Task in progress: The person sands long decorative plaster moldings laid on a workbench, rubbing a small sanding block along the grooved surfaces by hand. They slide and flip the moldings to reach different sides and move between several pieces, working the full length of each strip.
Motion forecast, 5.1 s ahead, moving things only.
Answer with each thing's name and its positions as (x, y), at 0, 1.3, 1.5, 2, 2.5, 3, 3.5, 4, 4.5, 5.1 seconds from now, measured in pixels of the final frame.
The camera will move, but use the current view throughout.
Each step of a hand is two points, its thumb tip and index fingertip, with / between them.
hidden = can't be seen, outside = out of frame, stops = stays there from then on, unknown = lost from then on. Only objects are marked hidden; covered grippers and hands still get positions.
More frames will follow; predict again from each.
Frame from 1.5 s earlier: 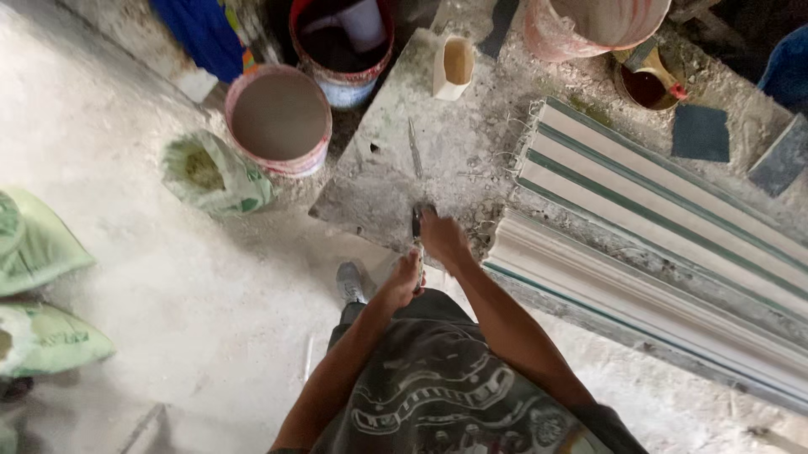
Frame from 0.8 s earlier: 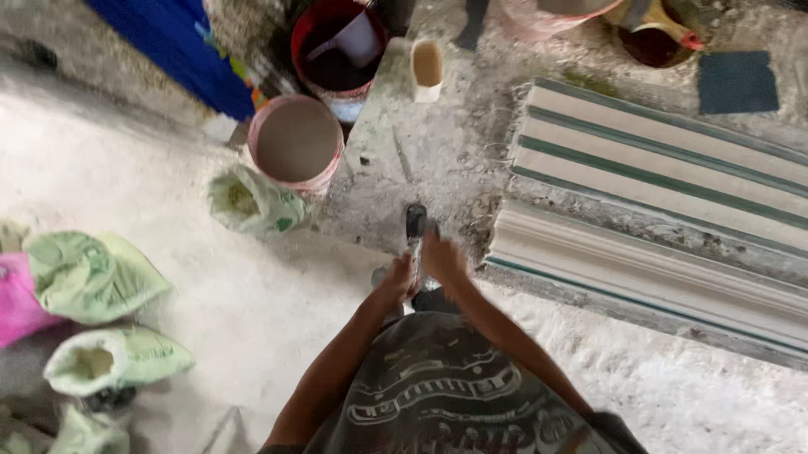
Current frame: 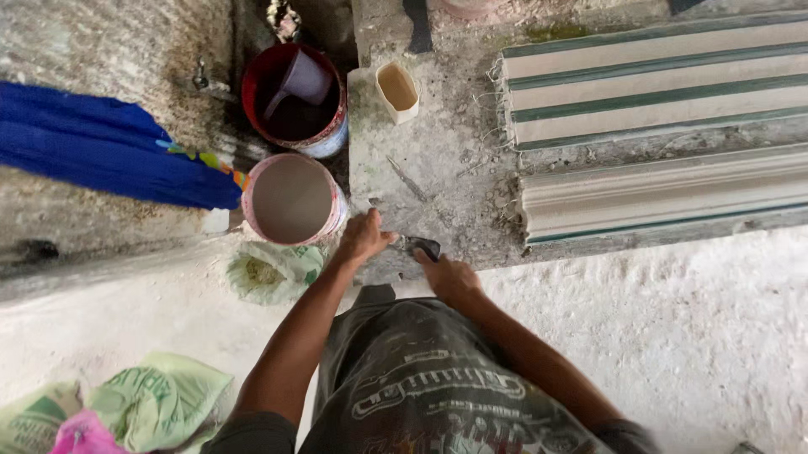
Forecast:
putty knife with rounded dark blade and plaster-crusted handle: (401, 243) (414, 255) (428, 272) (432, 278) (437, 272) (436, 280) (443, 269) (440, 275) (440, 273) (406, 246)
scraper with red-tipped wooden handle: (429, 261) (456, 279) (438, 288) (448, 283) (442, 306) (453, 270) (441, 298) (453, 293) (462, 283) (431, 269)
left hand: (401, 231)/(379, 212) (409, 258)/(397, 259) (419, 264)/(422, 287) (430, 271)/(431, 296) (440, 257)/(444, 284) (435, 266)/(435, 299) (436, 272)/(436, 303) (436, 271)/(441, 297) (433, 270)/(439, 295) (404, 233)/(383, 209)
right hand: (428, 264)/(432, 253) (450, 261)/(464, 239) (433, 274)/(439, 260) (437, 272)/(444, 260) (442, 242)/(456, 242) (423, 274)/(438, 258) (430, 263)/(442, 254) (448, 259)/(447, 266) (460, 247)/(463, 244) (421, 272)/(424, 252)

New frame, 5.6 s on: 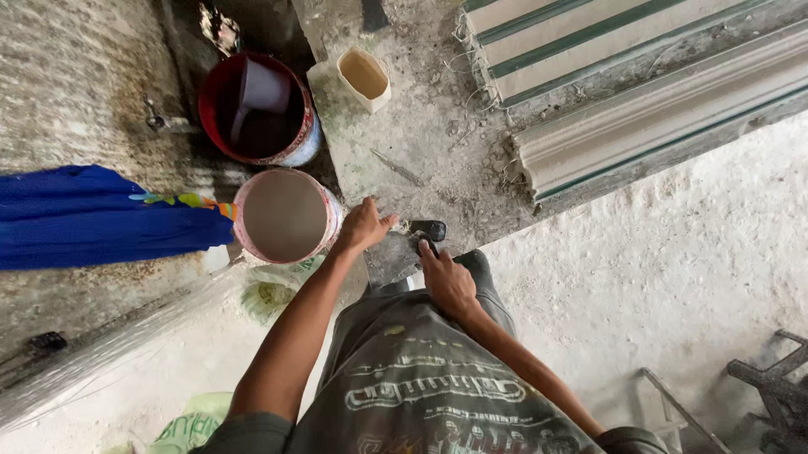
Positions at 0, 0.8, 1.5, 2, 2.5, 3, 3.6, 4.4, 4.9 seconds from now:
putty knife with rounded dark blade and plaster-crusted handle: (407, 228) (399, 232) (394, 256) (390, 256) (382, 254) (426, 222) (509, 128) (506, 150) (614, 112)
scraper with red-tipped wooden handle: (431, 259) (446, 214) (455, 247) (436, 254) (454, 231) (539, 234) outside outside outside
left hand: (400, 217)/(371, 204) (394, 232)/(376, 217) (386, 275)/(380, 257) (372, 275)/(383, 259) (375, 275)/(367, 258) (417, 243)/(409, 248) (521, 146)/(502, 148) (530, 168)/(496, 166) (626, 182)/(607, 152)
right hand: (420, 258)/(421, 237) (435, 220)/(441, 200) (448, 250)/(443, 252) (431, 252)/(434, 254) (444, 234)/(448, 224) (521, 251)/(528, 238) outside outside (606, 115)/(590, 112)

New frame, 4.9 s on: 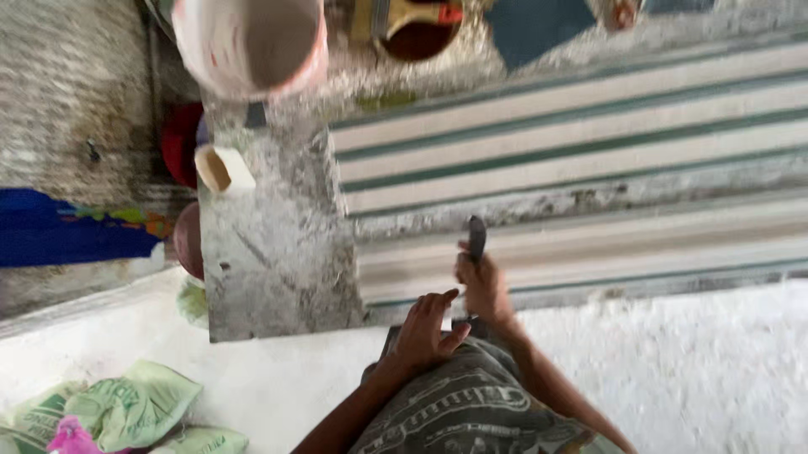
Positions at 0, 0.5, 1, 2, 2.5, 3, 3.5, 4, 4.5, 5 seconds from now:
putty knife with rounded dark blade and plaster-crusted handle: (476, 255) (444, 310) (475, 288) (405, 284) (443, 272) (505, 262) (480, 262) (428, 262) (386, 269) (377, 269)
left hand: (460, 329)/(452, 294) (444, 351)/(436, 327) (452, 323)/(438, 298) (431, 313)/(405, 280) (396, 312)/(369, 293) (413, 298)/(395, 282) (427, 294)/(413, 275) (423, 299)/(407, 279) (407, 305)/(384, 288) (392, 321)/(371, 304)
right hand: (462, 258)/(459, 247) (445, 316)/(452, 312) (478, 292)/(488, 288) (390, 289)/(404, 279) (446, 284)/(450, 268) (503, 273)/(514, 261) (484, 273)/(490, 256) (443, 268)/(457, 258) (389, 274)/(402, 262) (385, 284)/(374, 263)

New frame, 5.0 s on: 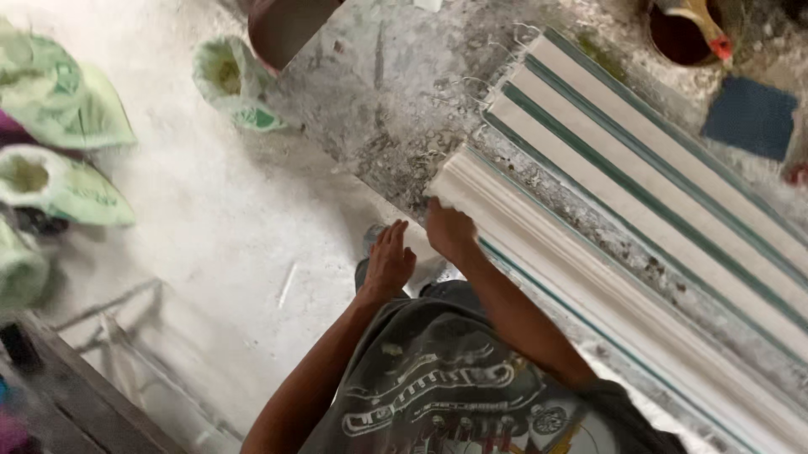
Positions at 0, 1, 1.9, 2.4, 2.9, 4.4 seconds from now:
putty knife with rounded dark blade and plaster-crusted handle: (433, 203) (458, 288) (426, 282) (440, 283) (469, 308) (539, 362)
left hand: (406, 252)/(402, 224) (443, 227)/(461, 199) (413, 246)/(449, 215) (448, 246)/(479, 231) (510, 301)/(544, 301) (533, 323)/(558, 318)
right hand: (431, 220)/(433, 197) (459, 301)/(466, 280) (455, 281)/(462, 287) (463, 285)/(464, 288) (488, 313)/(487, 307) (562, 366)/(566, 368)

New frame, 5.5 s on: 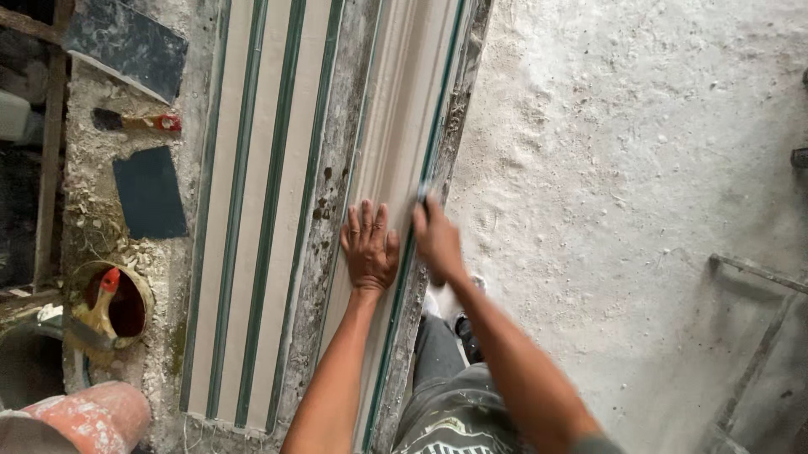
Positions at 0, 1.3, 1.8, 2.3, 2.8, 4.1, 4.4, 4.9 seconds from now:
putty knife with rounded dark blade and plaster-crusted handle: (428, 227) (487, 45) outside (498, 12) (484, 38) outside outside outside
left hand: (393, 232)/(381, 204) (432, 86)/(409, 49) (439, 83)/(421, 54) (437, 88)/(419, 55) (438, 36)/(418, 9) outside outside outside
right hand: (417, 208)/(426, 192) (476, 16)/(474, 23) outside outside (470, 7)/(479, 5) outside outside outside

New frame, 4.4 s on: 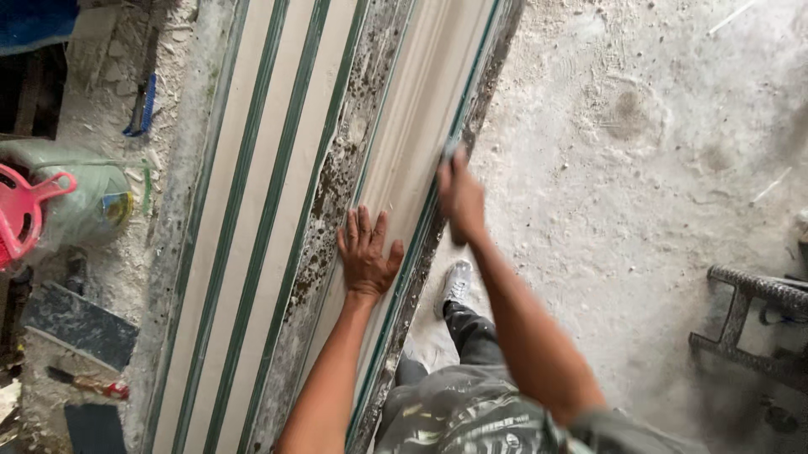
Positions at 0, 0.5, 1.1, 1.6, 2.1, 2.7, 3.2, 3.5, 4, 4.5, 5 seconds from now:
putty knife with rounded dark blade and plaster-crusted handle: (454, 189) (492, 99) (488, 91) (499, 69) (460, 164) (497, 98) (479, 131) outside outside outside outside
left hand: (399, 240)/(382, 211) (427, 175)/(404, 141) (422, 184)/(403, 152) (414, 181)/(403, 151) (414, 184)/(401, 156) (419, 199)/(402, 167) (414, 173)/(398, 157) (437, 71)/(417, 50) outside outside outside
right hand: (442, 167)/(457, 143) (479, 74)/(476, 71) (478, 58)/(473, 68) (497, 14)/(484, 44) (452, 155)/(467, 131) (487, 64)/(489, 65) (469, 99)/(476, 89) outside outside outside outside

